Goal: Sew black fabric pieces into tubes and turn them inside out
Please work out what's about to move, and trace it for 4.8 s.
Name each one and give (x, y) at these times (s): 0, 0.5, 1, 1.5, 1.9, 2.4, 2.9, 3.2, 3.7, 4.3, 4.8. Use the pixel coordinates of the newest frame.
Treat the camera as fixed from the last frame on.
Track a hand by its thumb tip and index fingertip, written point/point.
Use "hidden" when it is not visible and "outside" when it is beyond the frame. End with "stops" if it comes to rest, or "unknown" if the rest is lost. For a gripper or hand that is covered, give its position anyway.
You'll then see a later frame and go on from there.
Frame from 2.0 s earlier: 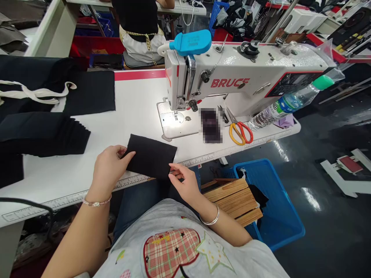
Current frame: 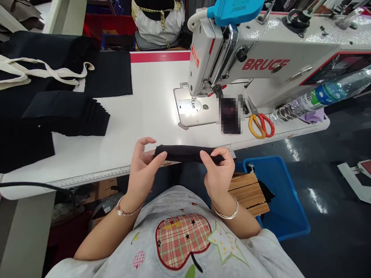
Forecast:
black fabric tube: (187, 153) (192, 152) (182, 156) (185, 158) (182, 152) (187, 146) (192, 142) (196, 138) (196, 136) (189, 142) (184, 136)
left hand: (163, 152)/(152, 143) (119, 156)/(121, 166) (166, 166)/(167, 157) (190, 164)/(183, 160) (183, 153)/(169, 148) (187, 150)/(171, 149) (191, 152)/(183, 165) (195, 151)/(190, 165) (197, 147)/(187, 165) (189, 163)/(185, 178) (182, 154)/(182, 162)
right hand: (202, 151)/(211, 158) (208, 149)/(217, 155) (199, 157)/(206, 163) (196, 165)/(207, 168) (205, 160)/(213, 154) (198, 158)/(202, 146) (199, 150)/(202, 144) (201, 148)/(199, 139) (199, 154)/(190, 152) (193, 162)/(184, 150) (191, 155)/(185, 146)

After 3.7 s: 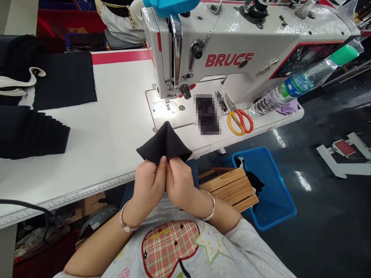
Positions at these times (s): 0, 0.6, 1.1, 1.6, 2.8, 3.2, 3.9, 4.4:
black fabric tube: (165, 144) (153, 152) (145, 147) (145, 143) (142, 145) (148, 142) (140, 151) (140, 153)
left hand: (165, 156)/(155, 179) (155, 177)/(150, 196) (146, 168)/(147, 176) (144, 169)/(149, 156) (144, 165)/(152, 160) (147, 165)/(143, 165) (141, 153)/(135, 139) (143, 152)/(136, 140)
right hand: (169, 164)/(159, 163) (161, 174)/(150, 162) (156, 168)/(147, 159) (157, 162)/(152, 154) (156, 164)/(147, 157) (152, 171)/(141, 158) (136, 181)/(133, 176) (142, 183)/(132, 171)

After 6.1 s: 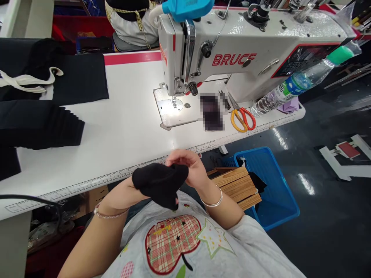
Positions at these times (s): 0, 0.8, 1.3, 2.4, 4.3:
black fabric tube: (161, 183) (159, 183) (155, 175) (132, 100) (142, 100)
left hand: (161, 191)/(171, 178) (150, 175)/(165, 182) (153, 171)/(165, 169) (135, 94)/(138, 95) (133, 92)/(137, 91)
right hand: (173, 170)/(170, 162) (175, 157)/(170, 158) (166, 181)/(165, 180) (163, 135)/(159, 135) unknown

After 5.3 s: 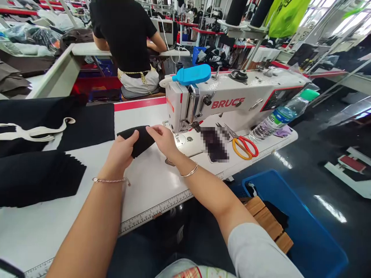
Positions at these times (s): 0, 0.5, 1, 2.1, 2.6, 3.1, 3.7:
black fabric tube: (138, 139) (134, 147) (138, 139) (134, 141) (136, 139) (135, 139) (132, 142)
left hand: (138, 130)/(141, 131) (138, 135)/(140, 135) (140, 142)/(130, 135) (127, 146)/(108, 142) (131, 141)/(115, 140) (132, 139)/(116, 134) (130, 140)/(113, 133)
right hand: (144, 128)/(147, 134) (137, 138)/(140, 144) (143, 130)/(146, 132) (138, 134)/(145, 135) (138, 135)/(140, 136) (136, 135)/(139, 133) (134, 137)/(137, 135)

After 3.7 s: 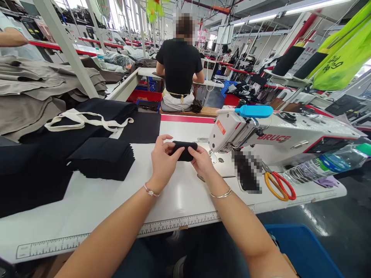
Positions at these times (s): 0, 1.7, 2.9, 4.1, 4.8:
right hand: (189, 147)/(187, 146) (192, 148)/(191, 146) (190, 147)/(192, 153) (187, 149)/(193, 157) (190, 154)/(188, 159)

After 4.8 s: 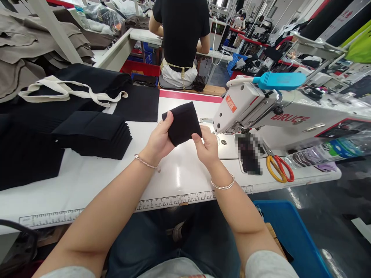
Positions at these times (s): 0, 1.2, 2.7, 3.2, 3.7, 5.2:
black fabric tube: (183, 124) (185, 128) (197, 138) (209, 160) (212, 162) (211, 152)
left hand: (172, 108)/(188, 110) (175, 109)/(192, 113) (198, 138)/(194, 149) unknown
right hand: (194, 133)/(190, 140) (193, 129)/(201, 142) (188, 138)/(190, 140) (201, 142)/(199, 140) (204, 142)/(204, 141) (221, 154)/(222, 157)

